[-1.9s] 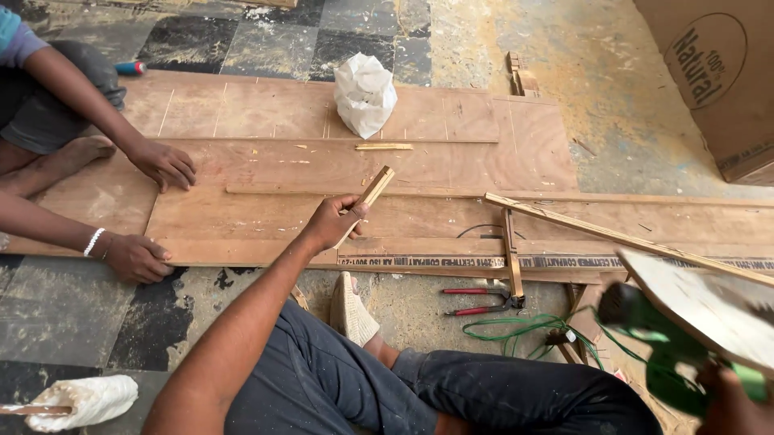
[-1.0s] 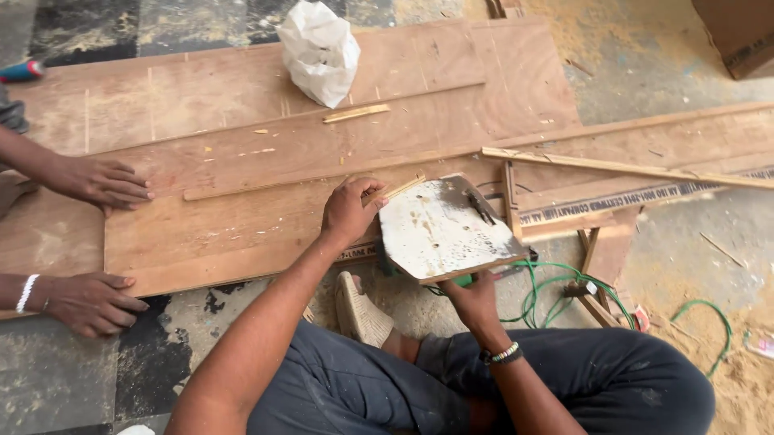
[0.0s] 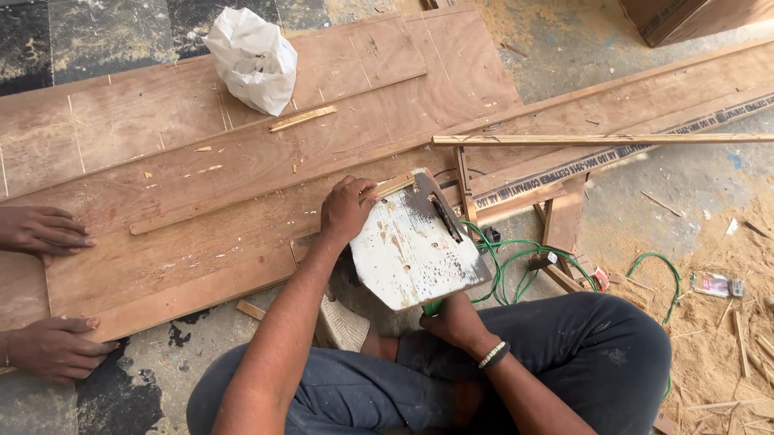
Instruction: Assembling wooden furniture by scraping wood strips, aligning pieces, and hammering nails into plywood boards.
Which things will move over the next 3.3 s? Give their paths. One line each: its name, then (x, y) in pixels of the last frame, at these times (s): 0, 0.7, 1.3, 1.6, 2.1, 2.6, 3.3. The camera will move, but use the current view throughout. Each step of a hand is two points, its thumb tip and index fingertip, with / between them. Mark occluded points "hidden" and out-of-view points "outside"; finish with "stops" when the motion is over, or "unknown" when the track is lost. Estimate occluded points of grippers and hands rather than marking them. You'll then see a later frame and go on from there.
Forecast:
green circular saw with white base plate: (417, 244) (408, 237) (406, 235) (407, 232) (406, 228) (405, 227) (401, 222)
left hand: (378, 199)/(371, 186) (381, 196)/(376, 186) (387, 198)/(381, 189) (387, 198)/(381, 190) (389, 199)/(382, 191) (390, 200)/(384, 191) (358, 204)/(356, 191)
right hand: (423, 319)/(426, 296) (404, 305)/(415, 271) (406, 300)/(408, 269) (406, 296)/(409, 265) (405, 294)/(410, 262) stops

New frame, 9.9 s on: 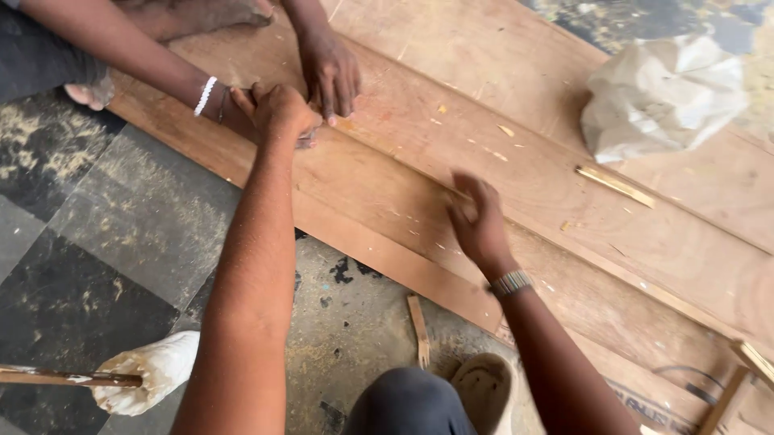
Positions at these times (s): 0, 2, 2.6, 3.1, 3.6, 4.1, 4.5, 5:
short wooden strip: (322, 121) (406, 208) (355, 111) (346, 60) stops
left hand: (325, 118)/(302, 120) (515, 366)/(500, 315) (377, 125)/(390, 93) (403, 296)/(399, 274) (376, 292)/(387, 268) outside outside (647, 410)/(620, 360)

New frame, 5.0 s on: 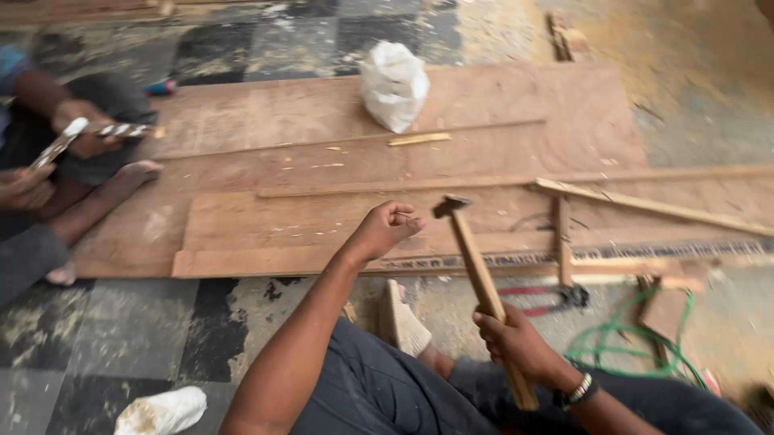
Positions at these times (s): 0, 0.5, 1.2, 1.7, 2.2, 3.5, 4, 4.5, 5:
short wooden strip: (121, 129) (121, 129) (121, 129) (91, 149) (119, 153) (177, 247) (228, 217) (269, 224) (266, 236)
hammer with wooden handle: (481, 285) (483, 275) (487, 273) (489, 275) (492, 269) (232, 184) (275, 173) (311, 187) (282, 213)
left hand: (419, 218)/(410, 208) (329, 172)/(318, 170) (182, 151)/(180, 150) (156, 174)/(136, 141) (169, 158)/(163, 150) outside unknown
right hand: (473, 320)/(474, 323) (485, 314)/(487, 319) (488, 318)/(488, 323) (489, 318)/(488, 324) (492, 313)/(492, 316) (246, 237)/(254, 226) (274, 220)/(287, 214) (305, 233)/(317, 226) (304, 249)/(316, 231)

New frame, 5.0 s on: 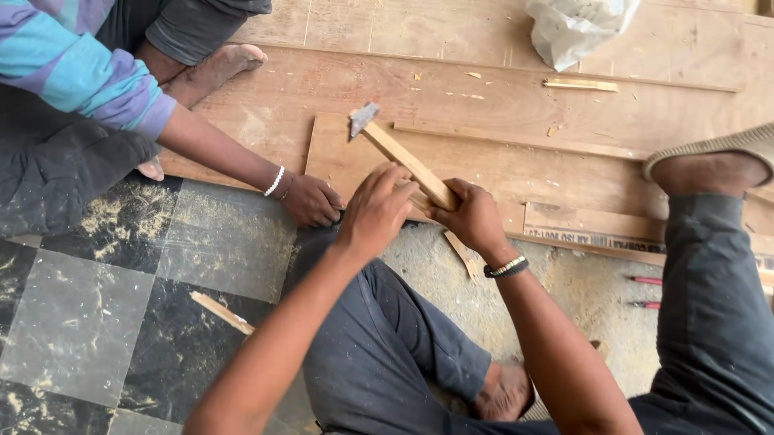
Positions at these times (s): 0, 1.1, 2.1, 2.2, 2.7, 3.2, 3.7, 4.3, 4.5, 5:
short wooden strip: (418, 199) (376, 153) (359, 125) (360, 126) (362, 127) (366, 130) (366, 128) (361, 125) (354, 124) (345, 129)
hammer with wooden handle: (405, 161) (437, 109) (497, 175) (498, 174) (501, 176) (436, 183) (432, 158) (452, 125) (445, 126) (379, 93)
left hand: (408, 208)/(410, 183) (368, 167)/(367, 152) (349, 136)/(342, 121) (349, 135)/(342, 121) (349, 136)/(346, 125) (349, 130)/(344, 130) (347, 126)/(352, 128) (347, 136)/(348, 121) (328, 136)/(323, 107) (318, 130)/(322, 122)
right hand: (428, 210)/(441, 189) (441, 158)/(449, 155) (499, 216)/(506, 211) (499, 215)/(506, 211) (501, 218)/(510, 210) (472, 213)/(468, 188) (450, 194)/(456, 173) (458, 165)/(464, 170) (448, 172)/(457, 167) (389, 131)/(401, 120)

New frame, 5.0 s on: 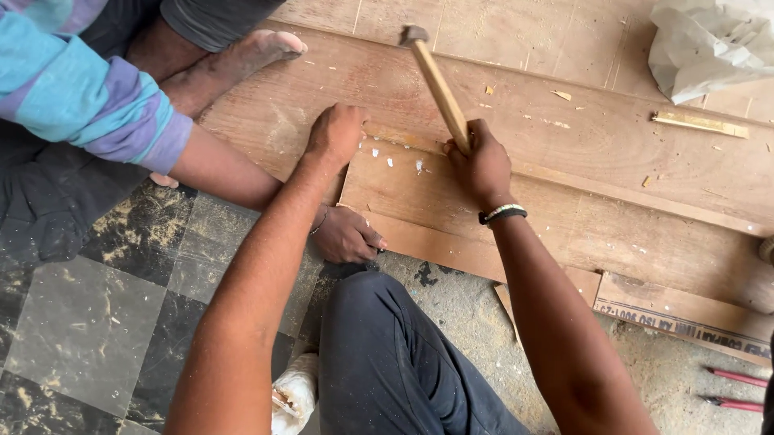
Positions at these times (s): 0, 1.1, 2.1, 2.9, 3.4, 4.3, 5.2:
short wooden strip: (397, 137) (396, 137) (443, 153) hidden hidden (442, 127) (435, 126)
hammer with wooden handle: (443, 97) (502, 92) outside (754, 260) (744, 258) (683, 252) (522, 190)
white plastic bag of nails: (714, 46) (714, 46) (714, 46) (636, 61) (604, 95) (659, 87) (659, 87)
left hand: (364, 130)/(369, 120) (367, 147)/(357, 98) (582, 305)/(583, 290) (634, 63)/(627, 55) (588, 100)/(579, 89) (465, 124)/(466, 120) (470, 128)/(467, 124)
right hand: (449, 145)/(465, 132) (494, 164)/(507, 143) (719, 303)/(726, 292) (715, 277)/(751, 275) (706, 271)/(742, 271) (662, 293)/(651, 276) (514, 251)/(518, 232)

